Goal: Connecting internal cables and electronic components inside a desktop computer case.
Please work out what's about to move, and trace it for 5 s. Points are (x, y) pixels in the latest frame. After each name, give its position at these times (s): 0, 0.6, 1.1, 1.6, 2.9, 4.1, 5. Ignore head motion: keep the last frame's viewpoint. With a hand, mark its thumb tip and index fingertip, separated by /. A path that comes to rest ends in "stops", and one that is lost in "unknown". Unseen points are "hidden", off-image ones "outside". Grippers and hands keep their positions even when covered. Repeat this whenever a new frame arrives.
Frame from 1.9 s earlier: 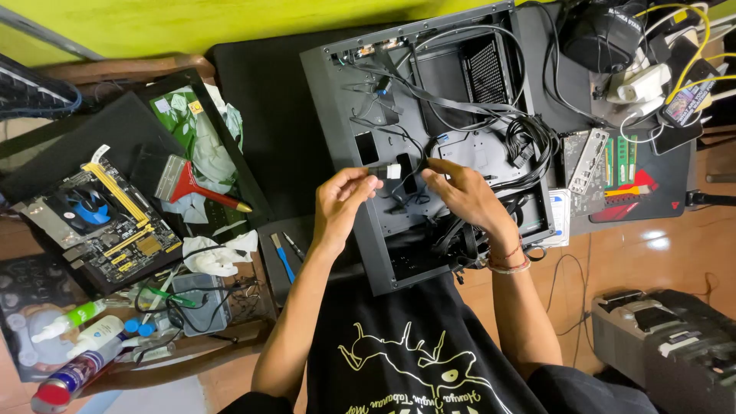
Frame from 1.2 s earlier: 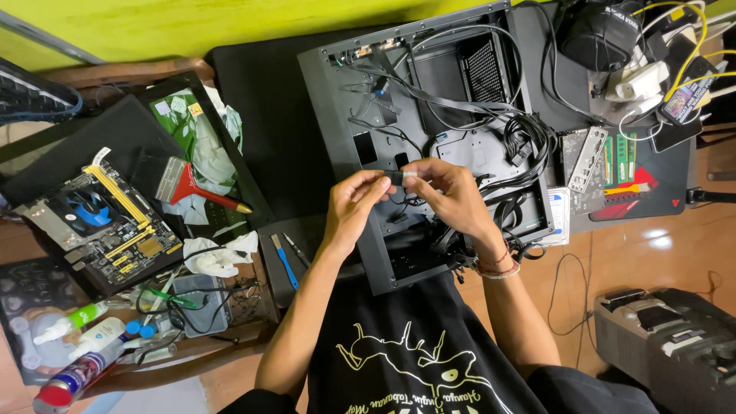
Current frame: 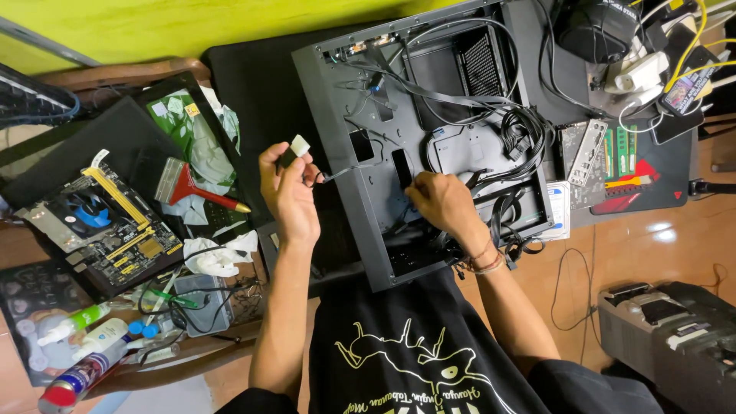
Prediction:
black-and-white Molex cable connector: (294, 149) (365, 184) (376, 178) (363, 181) (386, 193) (396, 209) (398, 212)
left hand: (300, 159)/(285, 145) (366, 200)/(362, 177) (376, 189)/(374, 168) (358, 189)/(363, 167) (397, 200)/(393, 183) (402, 200)/(408, 195) (411, 212)/(413, 198)
right hand: (408, 195)/(416, 194) (431, 140)/(422, 152) (394, 182)/(432, 180) (430, 208)/(426, 154) (434, 200)/(413, 159) (430, 220)/(446, 187) (431, 212)/(433, 205)

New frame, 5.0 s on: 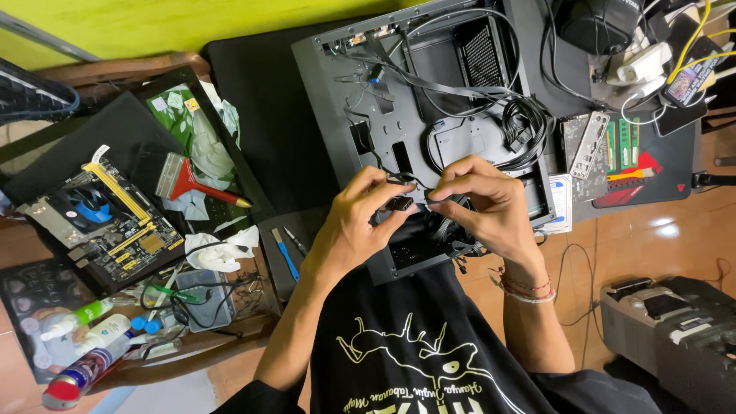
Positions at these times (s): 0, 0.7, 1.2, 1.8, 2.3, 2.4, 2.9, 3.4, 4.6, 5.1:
black-and-white Molex cable connector: (398, 204) (397, 210) (391, 214) (395, 197) (397, 193) (397, 190) (394, 186) (380, 182) (407, 221) (399, 208)
black Molex cable connector: (432, 198) (427, 201) (423, 207) (419, 197) (422, 192) (424, 191) (425, 192) (448, 186) (450, 203) (421, 203)
left hand: (411, 203)/(413, 189) (416, 213)/(415, 200) (420, 225)/(415, 208) (405, 203)/(412, 190) (407, 195)/(413, 181) (404, 193)/(412, 182) (401, 188)/(411, 176) (372, 177)/(389, 169) (415, 213)/(402, 228) (397, 208)/(393, 214)
right hand: (431, 204)/(433, 196) (428, 209)/(426, 198) (423, 212)/(421, 202) (422, 200)/(418, 194) (425, 194)/(419, 186) (424, 201)/(416, 185) (407, 207)/(417, 171) (424, 201)/(449, 162) (457, 202)/(451, 189) (432, 203)/(423, 205)

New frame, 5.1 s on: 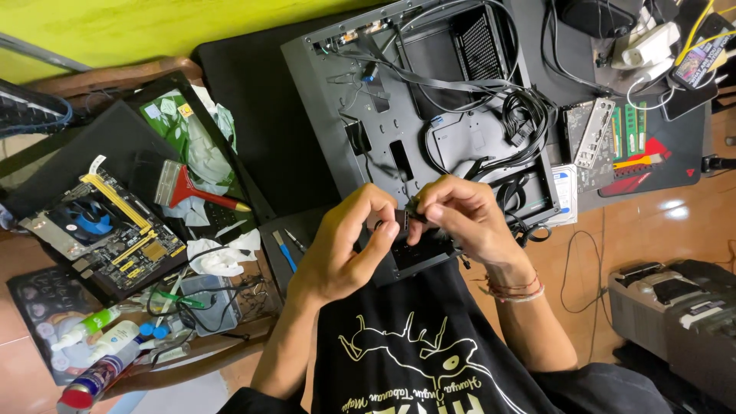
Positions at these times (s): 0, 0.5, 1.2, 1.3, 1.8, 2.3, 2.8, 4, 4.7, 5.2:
black-and-white Molex cable connector: (396, 219) (376, 202) (380, 212) (380, 210) (388, 216) (388, 231) (393, 222) (395, 229) (400, 213) (400, 212)
black Molex cable connector: (419, 212) (414, 206) (410, 210) (409, 210) (414, 216) (413, 229) (408, 222) (407, 233) (415, 214) (423, 209)
left hand: (393, 220)/(389, 225) (392, 203)/(391, 189) (397, 218)/(391, 200) (400, 222)/(394, 203) (393, 222)/(398, 240) (399, 235)/(386, 256) (401, 223)/(375, 252) (398, 187)/(403, 229) (397, 201)/(394, 227) (388, 200)/(388, 225)
right hand: (430, 211)/(421, 214) (422, 214)/(412, 197) (412, 216)/(405, 222) (411, 218)/(411, 228) (429, 212)/(420, 231) (422, 224)/(439, 250) (407, 204)/(434, 253) (398, 229)/(415, 281) (403, 188)/(406, 232) (414, 184)/(423, 229)

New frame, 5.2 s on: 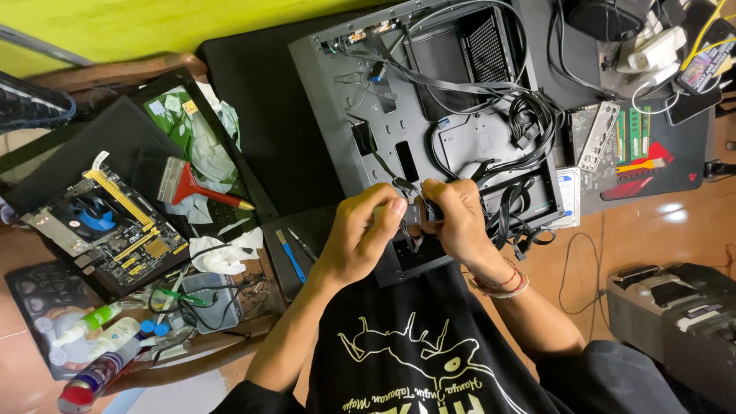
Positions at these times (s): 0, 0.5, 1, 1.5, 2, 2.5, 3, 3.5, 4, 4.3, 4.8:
black-and-white Molex cable connector: (409, 213) (410, 224) (412, 232) (414, 239) (397, 218) (400, 213) (406, 216) (388, 205) (396, 206) (397, 208) (406, 193)
black Molex cable connector: (431, 210) (424, 227) (423, 235) (424, 245) (414, 219) (422, 215) (419, 218) (415, 213) (414, 211) (409, 231) (412, 219)
left hand: (398, 201)/(397, 226) (406, 211)/(404, 233) (413, 214)/(401, 244) (415, 209)/(400, 249) (388, 196)/(382, 232) (392, 188)/(380, 226) (402, 188)/(388, 228) (413, 190)/(400, 194) (427, 222)/(401, 169) (420, 251)/(404, 162) (419, 241)/(394, 160)
right hand: (423, 185)/(431, 230) (409, 205)/(434, 257) (423, 210)/(440, 256) (412, 219)/(431, 276) (404, 190)/(401, 242) (427, 206)/(439, 239) (426, 205)/(437, 239) (428, 211)/(414, 233) (432, 205)/(419, 231) (421, 239)/(400, 182) (421, 244)/(405, 175)

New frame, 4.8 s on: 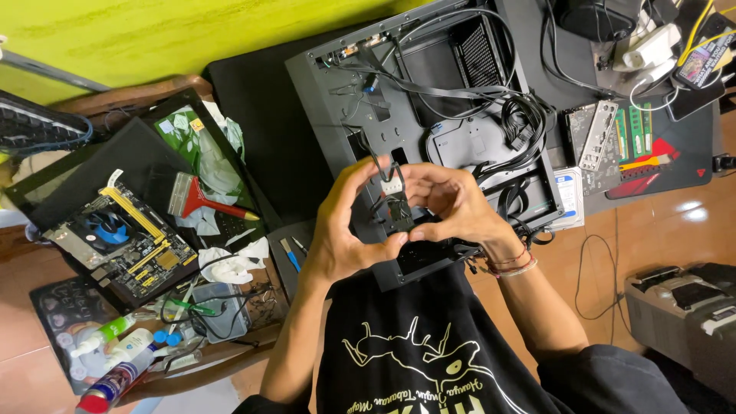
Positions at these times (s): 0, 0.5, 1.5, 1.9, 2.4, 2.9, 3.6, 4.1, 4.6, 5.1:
black-and-white Molex cable connector: (393, 193) (391, 194) (394, 212) (393, 212) (396, 199) (401, 179) (409, 185) (417, 187) stops
black Molex cable connector: (400, 219) (397, 221) (400, 238) (399, 238) (399, 225) (386, 199) (386, 203) (377, 206) (378, 214) (381, 214)
left hand: (407, 239)/(380, 162) (403, 238)/(382, 176) (407, 257)/(379, 210) (406, 253)/(378, 210) (405, 244)/(386, 189) (383, 204)/(379, 194) (400, 215)/(384, 191) (376, 217)/(389, 195) (375, 228)/(389, 204) (376, 223)/(394, 205)
right hand: (410, 242)/(393, 176) (402, 239)/(392, 182) (410, 254)/(399, 206) (407, 255)/(398, 207) (395, 253)/(395, 193) (395, 228)/(409, 164) (405, 203)/(405, 167) (416, 204)/(416, 165) (424, 200)/(416, 169) (427, 201)/(407, 176)

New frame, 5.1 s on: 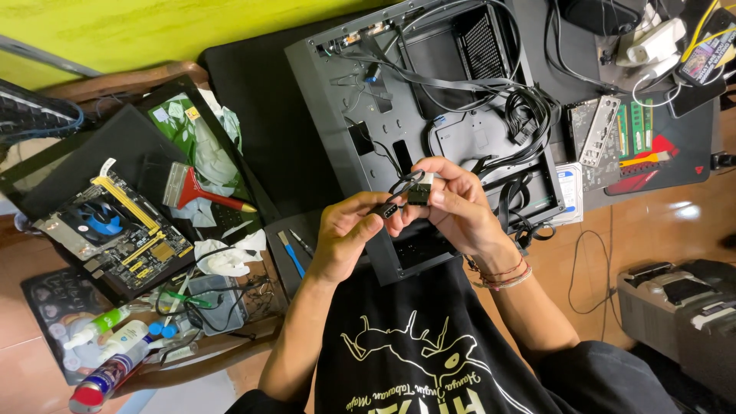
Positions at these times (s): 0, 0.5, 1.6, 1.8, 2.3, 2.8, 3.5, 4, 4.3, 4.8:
black-and-white Molex cable connector: (421, 187) (417, 185) (419, 188) (418, 191) (418, 195) (411, 205) (408, 218) stops
left hand: (381, 219)/(398, 201) (376, 213)/(392, 189) (388, 213)/(393, 187) (393, 216)/(393, 187) (392, 213)/(392, 189) (395, 218)/(394, 194) (380, 207)/(399, 200) (380, 210)/(400, 196) (374, 210)/(391, 194) (381, 214)/(393, 198)
right hand: (433, 198)/(412, 171) (424, 195)/(418, 171) (415, 203)/(426, 175) (411, 204)/(424, 179) (409, 211)/(424, 186) (404, 222)/(410, 191) (404, 235)/(403, 209) stops

